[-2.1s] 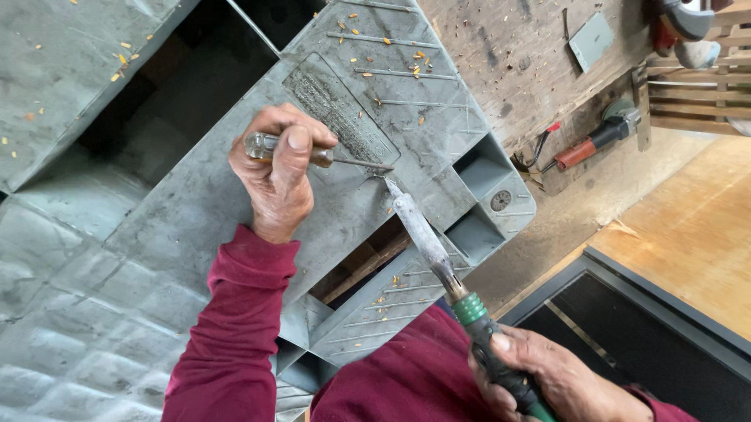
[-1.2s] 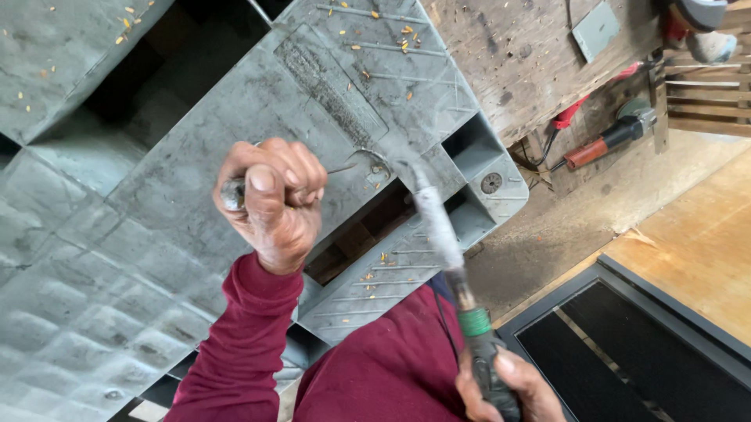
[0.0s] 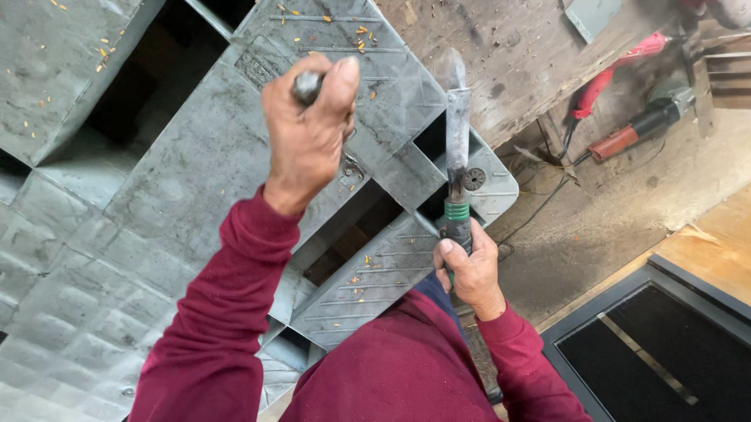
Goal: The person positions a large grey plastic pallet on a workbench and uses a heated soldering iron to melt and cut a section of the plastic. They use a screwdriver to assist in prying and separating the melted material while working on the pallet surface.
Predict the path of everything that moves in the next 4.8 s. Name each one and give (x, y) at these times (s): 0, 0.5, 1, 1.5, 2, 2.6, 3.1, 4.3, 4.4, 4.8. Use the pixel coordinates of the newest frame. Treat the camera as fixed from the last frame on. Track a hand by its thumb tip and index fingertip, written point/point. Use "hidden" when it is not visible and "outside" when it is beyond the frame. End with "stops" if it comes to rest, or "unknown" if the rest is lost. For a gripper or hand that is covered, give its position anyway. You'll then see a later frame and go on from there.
green-handled soldering iron: (456, 182) (468, 184) (464, 183) (469, 210) (497, 154) outside outside (574, 6) (577, 2) (573, 7)
amber-handled screwdriver: (317, 103) (337, 78) (332, 59) (333, 71) (334, 85) hidden hidden hidden hidden hidden
left hand: (353, 71)/(342, 113) (369, 5)/(353, 54) outside outside (518, 221)/(508, 194) (706, 38)/(677, 20) (680, 14)/(641, 18) (550, 15)/outside (552, 11)/outside (560, 1)/outside
right hand: (444, 241)/(445, 236) (453, 236)/(452, 233) (452, 238)/(450, 231) (478, 265)/(459, 260) (538, 202)/(486, 238) outside outside outside outside outside

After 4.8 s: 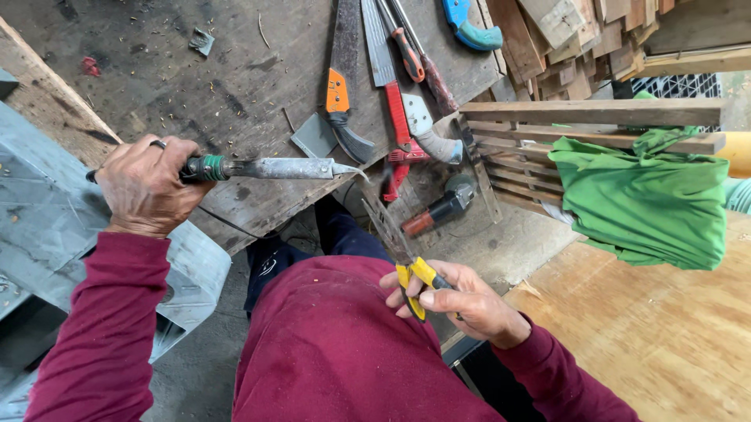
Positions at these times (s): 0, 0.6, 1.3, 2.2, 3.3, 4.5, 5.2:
yellow-handled long-nose pliers: (408, 263) (412, 242) (413, 247) (393, 243) (407, 236) (404, 235) (409, 241)
left hand: (219, 163)/(189, 160) (230, 168)/(199, 159) (234, 168)/(202, 160) (220, 161)/(202, 151) (227, 160)/(207, 151) stops
right hand: (426, 297)/(412, 292) (435, 271)/(421, 275) (431, 265)/(414, 275) (409, 280)/(403, 278) (418, 255)/(404, 264) (417, 252)/(399, 258) (411, 258)/(416, 271)

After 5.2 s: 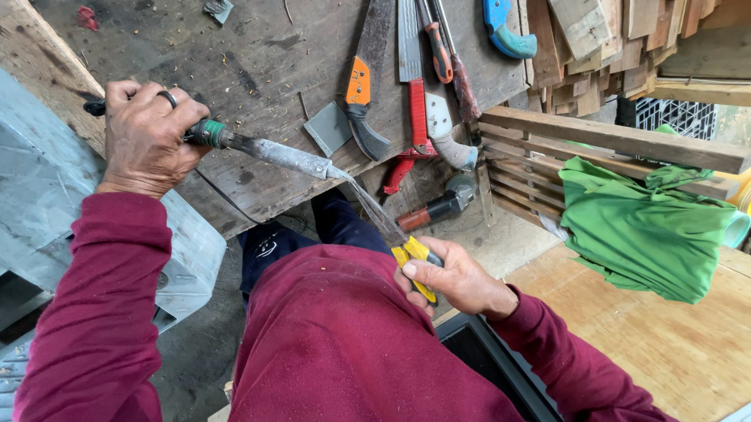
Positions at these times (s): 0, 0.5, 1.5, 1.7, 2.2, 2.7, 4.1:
green-handled soldering iron: (232, 140) (235, 139) (204, 200) (120, 245) (136, 301) (93, 307) (71, 298)
yellow-handled long-nose pliers: (402, 244) (403, 245) (394, 37) stops
left hand: (215, 133)/(197, 126) (213, 130)/(197, 124) (218, 250)/(220, 218) (113, 330)/(122, 261) outside outside outside
right hand: (406, 268)/(408, 280) (409, 270)/(411, 278) (251, 242)/(241, 216) (171, 291)/(178, 257) (148, 335)/(155, 312) (103, 338)/(120, 316) (71, 326)/(108, 310)

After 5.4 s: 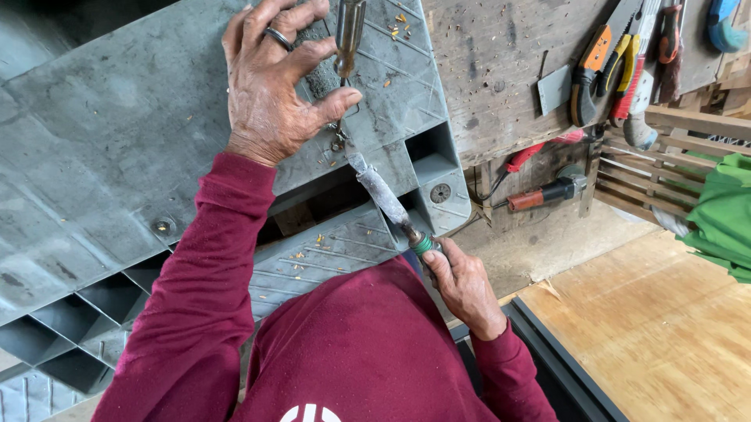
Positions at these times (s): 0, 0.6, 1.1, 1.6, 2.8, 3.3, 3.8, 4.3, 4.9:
green-handled soldering iron: (406, 225) (405, 223) (407, 236) (400, 237) (396, 231) (395, 229) (395, 232) (396, 247) (389, 243)
right hand: (426, 252)/(429, 254) (424, 246)/(428, 252) (427, 258)/(427, 270) (420, 261)/(417, 264) (415, 258)/(421, 262) (413, 256)/(419, 262) (413, 257)/(417, 261) (411, 273)/(413, 283) (404, 269)/(410, 279)

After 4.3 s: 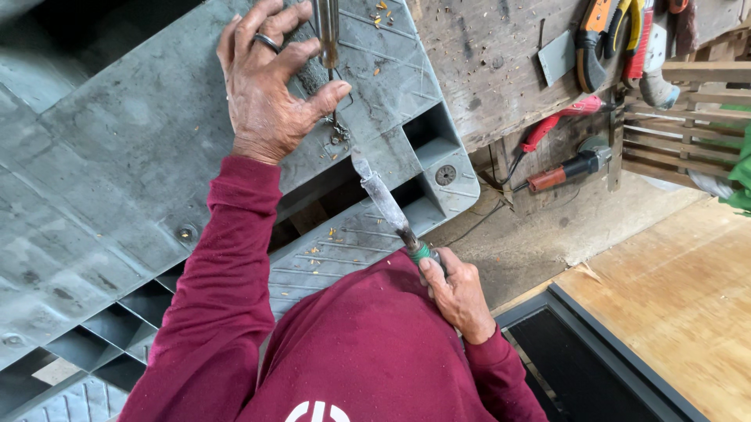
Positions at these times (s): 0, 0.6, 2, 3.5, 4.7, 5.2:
green-handled soldering iron: (406, 234) (399, 231) (399, 227) (419, 227) (435, 198) (429, 185)
amber-handled screwdriver: (331, 59) (331, 59) (331, 59) (331, 59) (331, 59) (243, 106)
left hand: (348, 91)/(322, 54) (346, 92)/(321, 54) (343, 90)/(314, 52) (340, 93)/(309, 49) (339, 94)/(301, 50) (54, 66)/(89, 74)
right hand: (423, 259)/(427, 270) (415, 256)/(423, 266) (416, 250)/(424, 264) (441, 244)/(454, 257) (467, 210)/(477, 206) (454, 197)/(469, 187)

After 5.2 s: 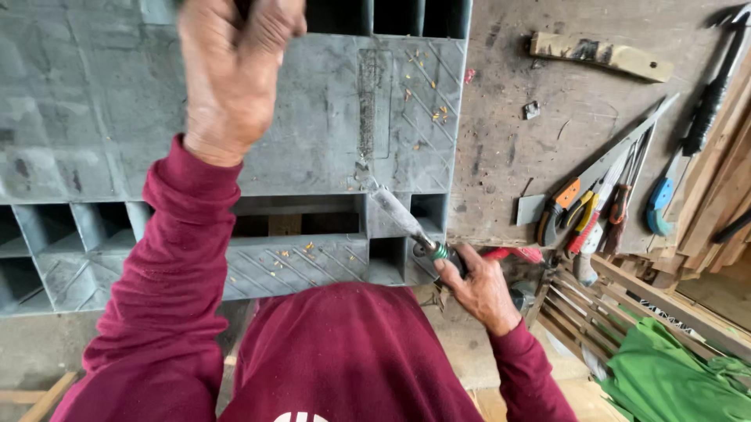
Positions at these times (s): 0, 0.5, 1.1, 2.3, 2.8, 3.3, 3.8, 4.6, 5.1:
green-handled soldering iron: (425, 240) (414, 212) (382, 232) (345, 247) (351, 243) (356, 235) (354, 234) (358, 247) (396, 230)
amber-handled screwdriver: (323, 98) (234, 88) (271, 91) (318, 67) stops
left hand: (288, 5)/(288, 20) (256, 77)/(231, 68) (293, 89)/(279, 60) (338, 100)/(338, 51) (339, 100)/(336, 53) (337, 101)/(333, 56) (338, 101)/(334, 55) (337, 99)/(333, 54) (334, 93)/(329, 56)
right hand: (440, 260)/(453, 259) (434, 233)/(448, 227) (394, 254)/(396, 265) (350, 268)/(339, 279) (359, 264)/(349, 279) (367, 257)/(361, 275) (364, 256)/(358, 272) (370, 267)/(361, 282) (407, 254)/(426, 265)

